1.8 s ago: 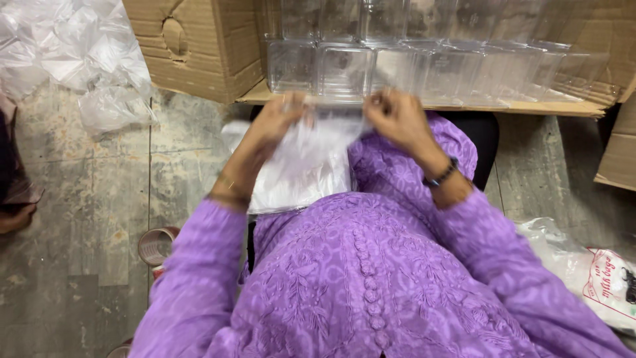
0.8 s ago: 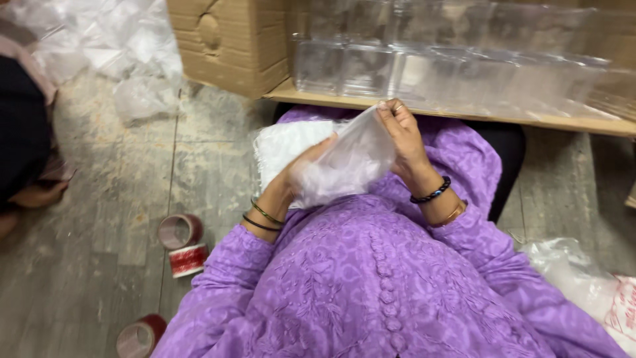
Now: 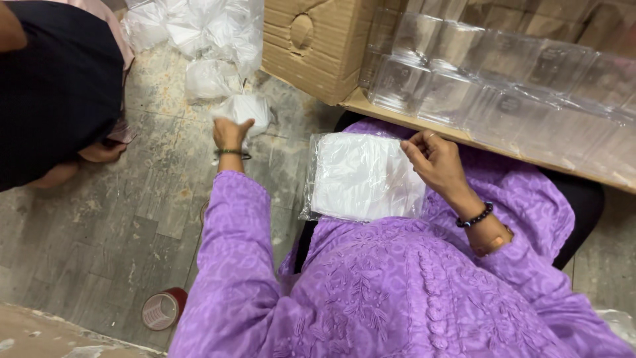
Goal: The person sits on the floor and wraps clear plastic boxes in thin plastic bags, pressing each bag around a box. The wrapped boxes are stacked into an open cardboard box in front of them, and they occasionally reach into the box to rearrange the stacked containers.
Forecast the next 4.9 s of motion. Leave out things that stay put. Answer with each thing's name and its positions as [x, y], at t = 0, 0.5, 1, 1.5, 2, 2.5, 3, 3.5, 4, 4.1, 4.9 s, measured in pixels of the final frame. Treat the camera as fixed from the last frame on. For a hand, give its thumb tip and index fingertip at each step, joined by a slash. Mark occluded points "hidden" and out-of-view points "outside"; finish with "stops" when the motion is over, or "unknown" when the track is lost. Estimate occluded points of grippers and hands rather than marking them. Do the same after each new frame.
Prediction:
thin plastic bag: hidden [351, 135] [405, 149] [405, 157] [407, 152] [414, 193] [456, 114] [434, 140] [390, 168] [311, 126] [275, 114]
clear plastic box: hidden hidden hidden hidden hidden hidden [462, 109] [448, 137] [399, 153] [310, 110] [274, 106]
left hand: [253, 113]/[226, 116] [332, 97]/[334, 70] [397, 118]/[396, 124] [408, 132]/[403, 132] [410, 133]/[404, 135] [374, 161]/[380, 176] [451, 75]/[452, 69] [423, 122]/[425, 114] [347, 180]/[357, 176] [295, 157]/[297, 145] [276, 105]/[282, 106]
right hand: [402, 145]/[407, 149] [355, 158]/[352, 150] [394, 174]/[442, 128] [437, 137]/[432, 137] [431, 141]/[425, 143] [457, 166]/[454, 175] [513, 104]/[516, 95] [478, 136]/[473, 143] [382, 152]/[384, 149] [398, 142]/[404, 138] [454, 117]/[496, 90]

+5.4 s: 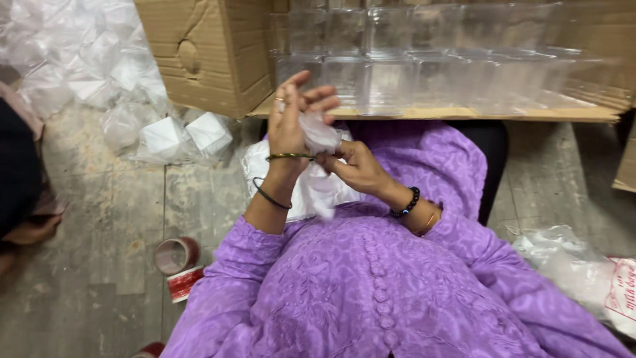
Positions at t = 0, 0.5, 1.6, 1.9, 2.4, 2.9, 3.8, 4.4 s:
thin plastic bag: [318, 154] [340, 133] [344, 157] [373, 109] [350, 143] [224, 158] [204, 135] [204, 135]
clear plastic box: hidden hidden hidden [383, 87] [356, 131] [222, 146] [205, 134] [205, 134]
thin plastic bag: hidden hidden hidden hidden hidden hidden [291, 141] [335, 132]
left hand: [281, 85]/[300, 71] [332, 113]/[330, 119] [329, 113]/[335, 107] [355, 72]/[356, 68] [338, 113]/[348, 119] [204, 152]/[216, 150] [248, 92]/[264, 70] [340, 119]/[333, 123]
right hand: [320, 161]/[312, 146] [350, 143]/[350, 118] [405, 116]/[405, 106] [412, 65]/[409, 82] [392, 95]/[397, 108] [337, 135]/[345, 141] [309, 170]/[304, 158] [362, 121]/[356, 119]

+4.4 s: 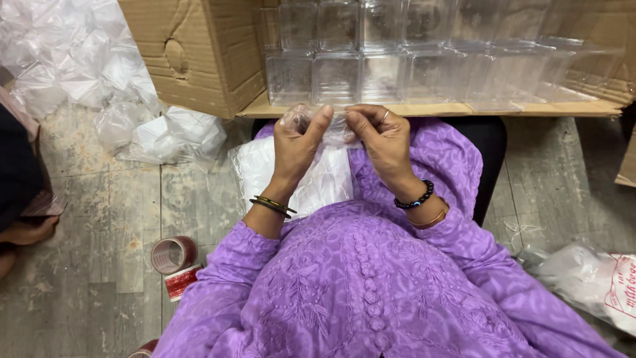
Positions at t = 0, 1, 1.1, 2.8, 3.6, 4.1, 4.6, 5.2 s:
thin plastic bag: [328, 129] [473, 62] [450, 80] hidden hidden hidden hidden hidden
left hand: [333, 116]/[327, 119] [472, 40]/[474, 42] [469, 62]/[472, 64] [212, 162]/[203, 184] outside outside outside outside
right hand: [355, 117]/[350, 115] [536, 43]/[541, 47] [520, 64]/[521, 77] [427, 56]/[435, 55] outside outside outside outside

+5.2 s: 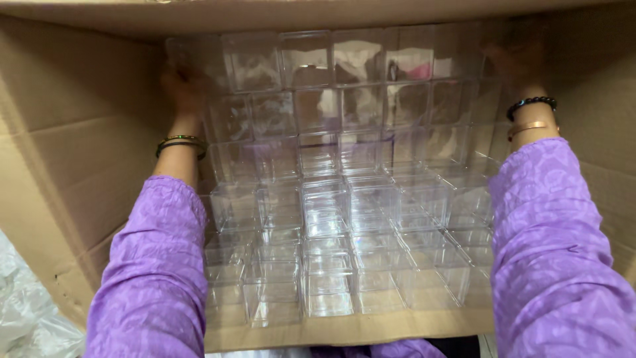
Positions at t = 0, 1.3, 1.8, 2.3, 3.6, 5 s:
clear plastic box: [194, 65] [328, 150] [205, 264] [212, 293] [266, 257] [253, 273]
clear plastic box with lid: [502, 50] [440, 146] [434, 152] [428, 159] hidden hidden
left hand: [164, 39]/[181, 50] [343, 164]/[323, 123] [185, 276]/[165, 237] [200, 284]/[187, 251] [281, 261]/[242, 234] [266, 274]/[230, 243]
right hand: [472, 38]/outside [414, 171]/[470, 98] unknown

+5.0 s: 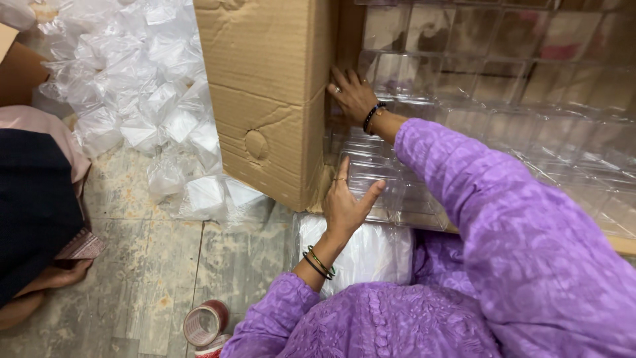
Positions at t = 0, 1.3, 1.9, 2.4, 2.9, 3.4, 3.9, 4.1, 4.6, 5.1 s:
clear plastic box with lid: hidden [412, 256] [386, 264] [402, 259] [477, 238] [509, 182] hidden hidden hidden hidden
left hand: [381, 185]/[343, 157] [425, 273]/[414, 208] [384, 240]/[395, 229] [422, 276]/[404, 214] [392, 217]/[355, 177] [369, 184]/[331, 155] [297, 229]/[284, 219] [293, 218]/[283, 208] [298, 218]/[291, 209] [297, 216]/[291, 208]
right hand: [331, 119]/[328, 83] [413, 280]/[439, 228] [399, 312]/[410, 241] [419, 287]/[427, 234] [450, 240]/[491, 208] [469, 182]/[521, 156] [334, 145]/[324, 123] [327, 148]/[316, 128] [327, 148]/[314, 129] [333, 149]/[317, 128]

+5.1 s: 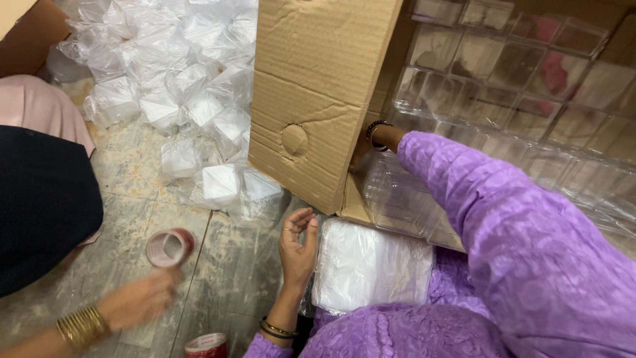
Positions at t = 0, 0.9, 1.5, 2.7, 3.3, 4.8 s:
clear plastic box with lid: hidden hidden hidden [448, 283] [441, 280] [423, 284]
left hand: [313, 221]/[307, 211] [306, 217]/[301, 208] [305, 214]/[300, 204] [457, 296]/[453, 238] [444, 296]/[434, 223] [424, 294]/[404, 243]
right hand: [351, 159]/[336, 136] [353, 167]/[332, 144] [368, 145]/[384, 121] [459, 301]/[484, 248] [447, 307]/[475, 251] [421, 317]/[459, 276]

